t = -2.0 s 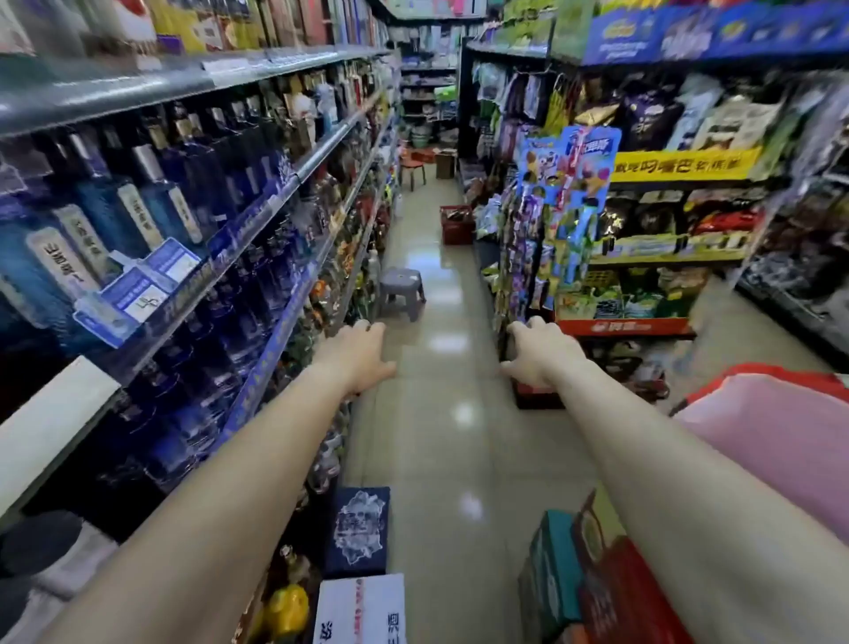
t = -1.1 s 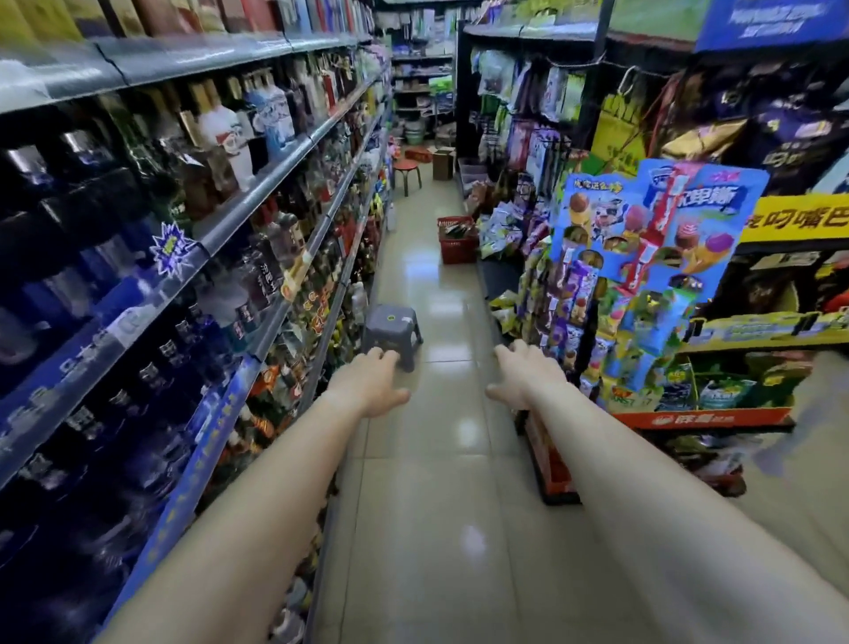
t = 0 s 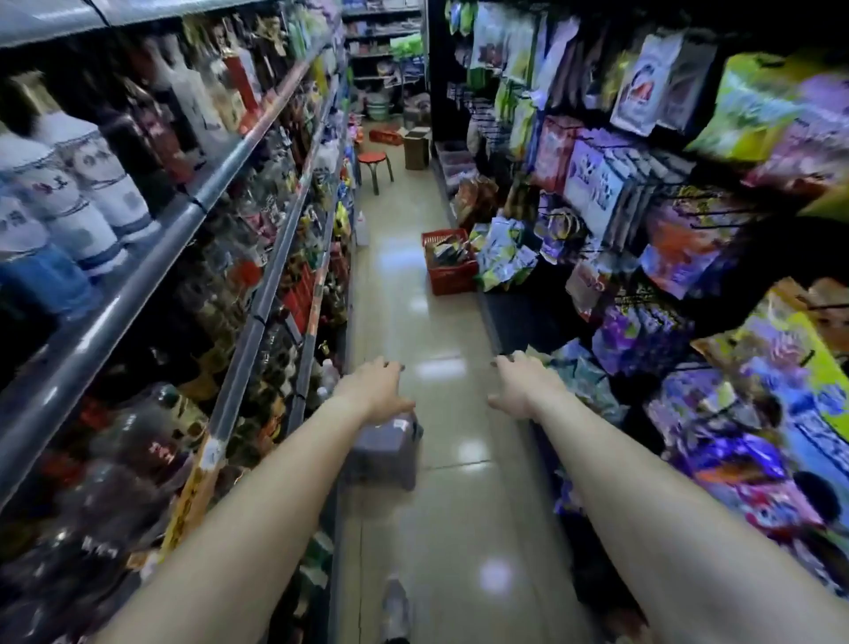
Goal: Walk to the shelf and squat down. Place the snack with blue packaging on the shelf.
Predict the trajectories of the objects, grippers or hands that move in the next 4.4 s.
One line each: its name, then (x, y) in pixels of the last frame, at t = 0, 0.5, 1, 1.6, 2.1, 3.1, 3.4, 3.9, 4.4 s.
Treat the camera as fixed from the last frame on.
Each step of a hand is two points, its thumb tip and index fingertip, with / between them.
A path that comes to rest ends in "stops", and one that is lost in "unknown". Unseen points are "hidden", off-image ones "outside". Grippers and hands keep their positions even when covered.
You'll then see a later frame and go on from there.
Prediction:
left hand: (415, 401)/(400, 366) (458, 276)/(455, 261) (564, 245)/(569, 234) (593, 249)/(614, 247) (566, 297)/(589, 302) (530, 426)/(552, 428) (528, 422)/(550, 424) (570, 450)/(589, 455) (571, 455)/(588, 462)
right hand: (487, 400)/(498, 367) (513, 293)/(527, 280) (611, 268)/(639, 261) (631, 274)/(669, 283) (593, 329)/(623, 347) (525, 461)/(544, 477) (516, 462)/(537, 477) (568, 488)/(572, 506) (575, 491)/(580, 511)

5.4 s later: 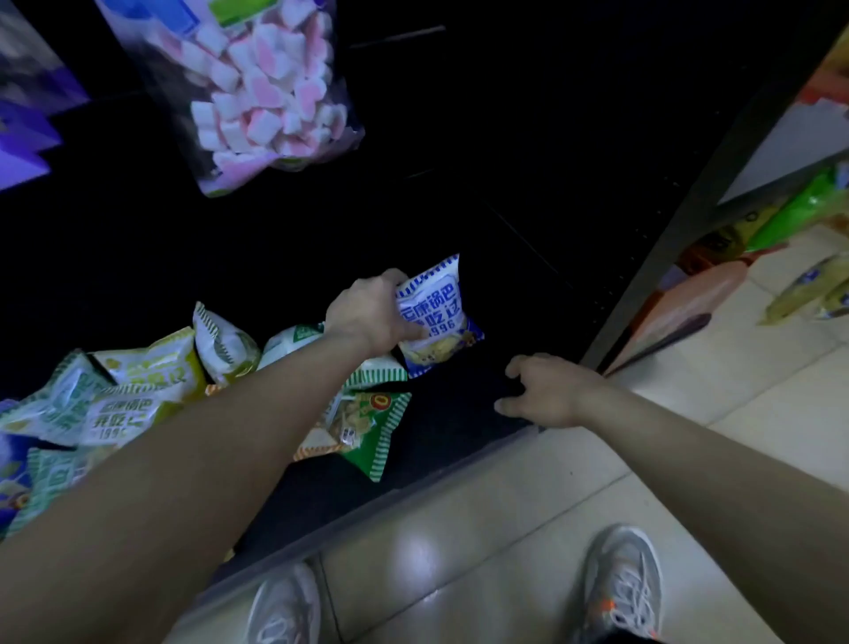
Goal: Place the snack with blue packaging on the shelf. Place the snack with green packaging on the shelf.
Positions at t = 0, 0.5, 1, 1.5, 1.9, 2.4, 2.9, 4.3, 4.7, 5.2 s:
blue snack bag: (435, 316) (420, 297) (418, 277) (408, 274) stops
green snack bag: (377, 369) (377, 369) (377, 369) (377, 369) (347, 391) (355, 358) (399, 380) (443, 309) (435, 304) (435, 304)
green snack bag: (367, 428) (367, 428) (367, 428) (367, 428) (367, 428) (367, 428) (367, 428) (367, 428) (367, 428) (343, 455)
left hand: (427, 328)/(399, 274) (414, 302)/(396, 263) (401, 279)/(389, 250) (346, 331)/(344, 285) (290, 428)/(290, 376) (272, 390)/(266, 350) (330, 384)/(322, 340) (437, 313)/(412, 262) (352, 378)/(348, 331) (298, 419)/(299, 385)
right hand: (491, 407)/(507, 370) (468, 426)/(479, 402) (462, 440)/(473, 417) (416, 417)/(428, 391) (366, 413)/(368, 378) (367, 335)/(373, 330) (401, 392)/(424, 354) (454, 425)/(460, 386) (409, 435)/(411, 394) (344, 437)/(363, 396)

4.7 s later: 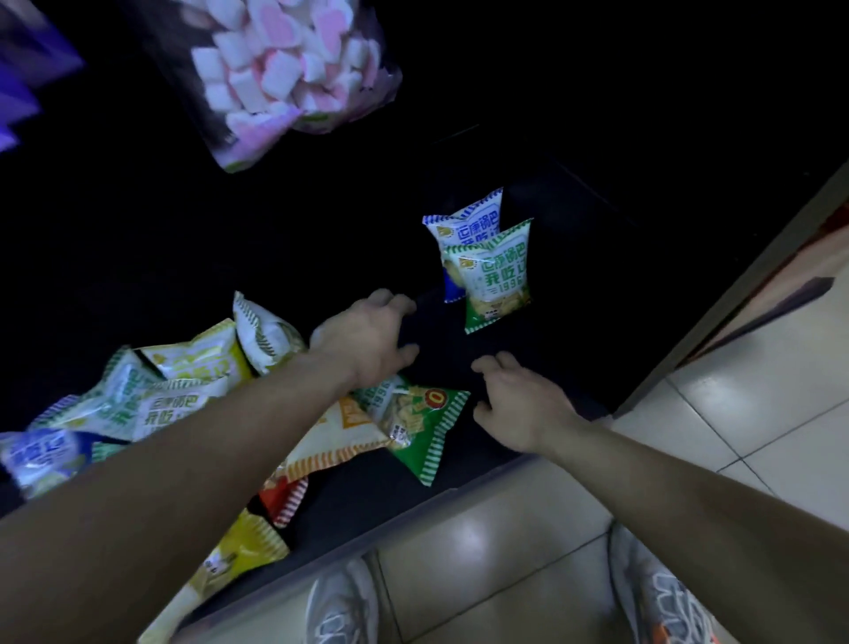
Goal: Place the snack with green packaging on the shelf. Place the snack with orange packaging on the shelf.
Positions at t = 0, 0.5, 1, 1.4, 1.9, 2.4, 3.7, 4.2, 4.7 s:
green snack bag: (414, 421) (411, 421) (427, 404) (456, 377) (465, 361) (514, 318) (519, 298) stops
orange snack bag: (334, 433) (334, 433) (334, 433) (334, 433) (334, 433) (334, 433) (334, 433) (312, 418) (347, 430)
left hand: (416, 345)/(408, 299) (366, 385)/(364, 353) (337, 386)/(332, 361) (396, 402)/(379, 329) (454, 363)/(435, 317) (514, 313)/(492, 272) (238, 472)/(225, 413) (249, 472)/(242, 416) (275, 453)/(268, 400)
right hand: (475, 400)/(473, 360) (408, 403)/(423, 364) (434, 433)/(449, 395) (483, 420)/(468, 345) (508, 404)/(515, 335) (547, 421)/(549, 364) (366, 435)/(374, 384) (370, 456)/(350, 402) (372, 469)/(391, 402)

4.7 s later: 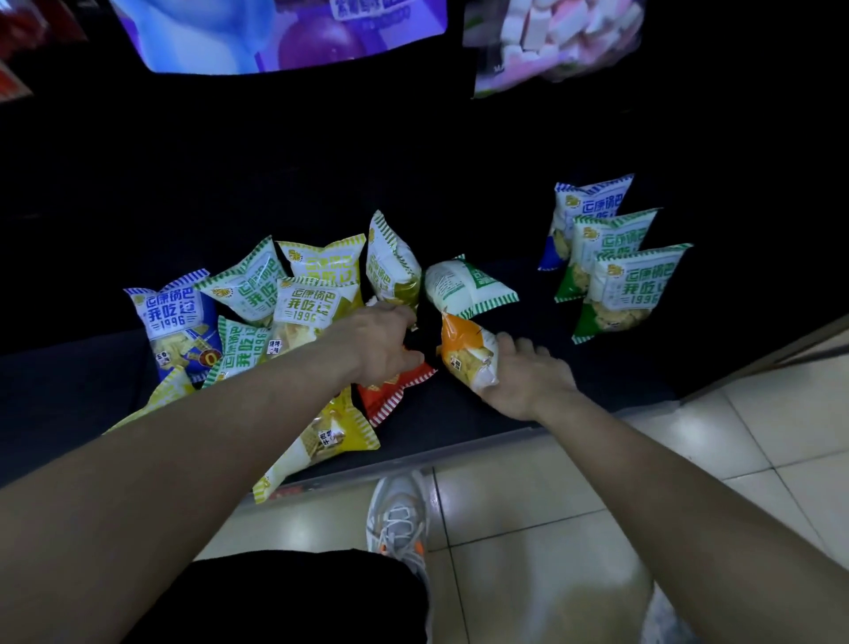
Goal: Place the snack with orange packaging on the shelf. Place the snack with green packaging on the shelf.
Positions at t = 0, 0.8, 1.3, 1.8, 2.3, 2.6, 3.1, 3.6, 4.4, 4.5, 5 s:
orange snack bag: (471, 353) (616, 377) (646, 395) (682, 332) (664, 388) (651, 340) (667, 335) (678, 334) (668, 325) stops
green snack bag: (466, 288) (466, 288) (466, 288) (466, 288) (466, 288) (466, 288) (466, 288) (466, 288) (466, 288) (466, 288) (451, 304)
left hand: (425, 353)/(414, 310) (585, 366)/(574, 254) (651, 417)/(640, 335) (649, 388)/(619, 316) (666, 390)/(656, 313) (654, 344)/(623, 282) (668, 332)/(648, 293) (673, 332)/(645, 279) (425, 348)/(407, 293) (418, 348)/(404, 293) (415, 338)/(404, 295)
right hand: (480, 392)/(501, 341) (671, 439)/(649, 339) (718, 444)/(678, 319) (733, 390)/(760, 312) (695, 420)/(686, 314) (755, 382)/(770, 306) (754, 418)/(750, 366) (746, 418)/(743, 373) (548, 364)/(555, 317) (514, 353)/(529, 310) (452, 306)/(486, 312)

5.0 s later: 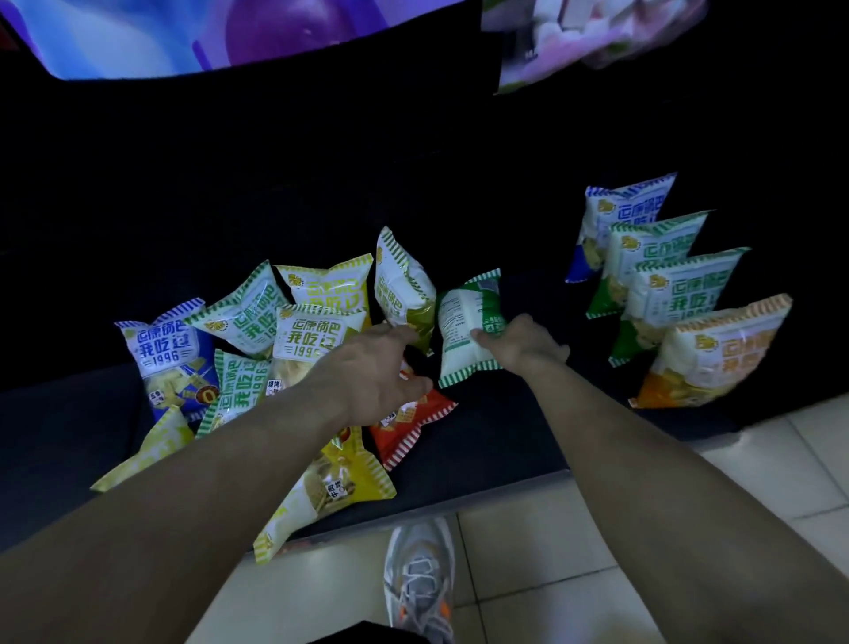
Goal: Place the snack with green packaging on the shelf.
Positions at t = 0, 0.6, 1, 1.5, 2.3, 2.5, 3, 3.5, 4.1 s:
green snack bag: (471, 328) (501, 402) (507, 409) (512, 379) (571, 366) (663, 436) (753, 476) (579, 287) (544, 252)
left hand: (433, 378)/(417, 325) (446, 391)/(433, 333) (459, 392)/(446, 340) (460, 394)/(447, 343) (494, 379)/(480, 303) (619, 402)/(585, 266) (725, 463)/(675, 355) (585, 290)/(529, 225) (530, 250)/(512, 214)
right hand: (472, 330)/(510, 333) (523, 424)/(535, 391) (511, 432)/(563, 425) (523, 385)/(575, 380) (580, 384)/(582, 314) (679, 452)/(638, 343) (785, 475)/(784, 367) (768, 356)/(757, 302) (673, 302)/(668, 283)

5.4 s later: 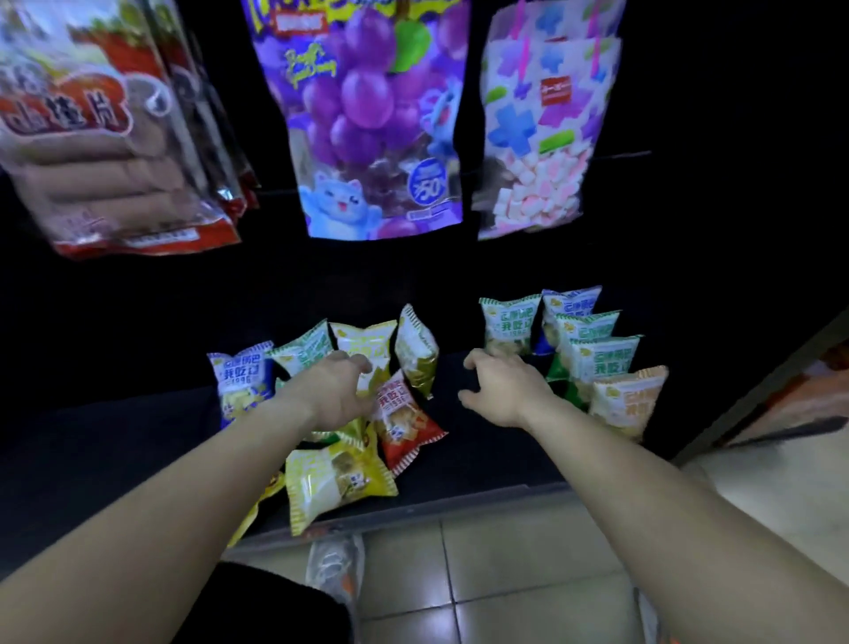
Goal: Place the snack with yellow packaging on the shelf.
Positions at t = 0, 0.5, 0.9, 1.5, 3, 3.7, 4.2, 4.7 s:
yellow snack bag: (417, 349) (409, 347) (432, 346) (531, 413) (519, 356) stops
left hand: (380, 402)/(369, 363) (377, 391)/(366, 354) (386, 380)/(373, 344) (517, 417)/(510, 354) (519, 354)/(511, 319) (510, 348)/(495, 309) (362, 415)/(356, 376) (337, 423)/(336, 386)
right hand: (457, 392)/(466, 360) (403, 352)/(429, 334) (432, 353)/(448, 327) (551, 427)/(542, 368) (594, 389)/(594, 366) (567, 389)/(566, 365) (465, 408)/(469, 381) (399, 422)/(421, 410)

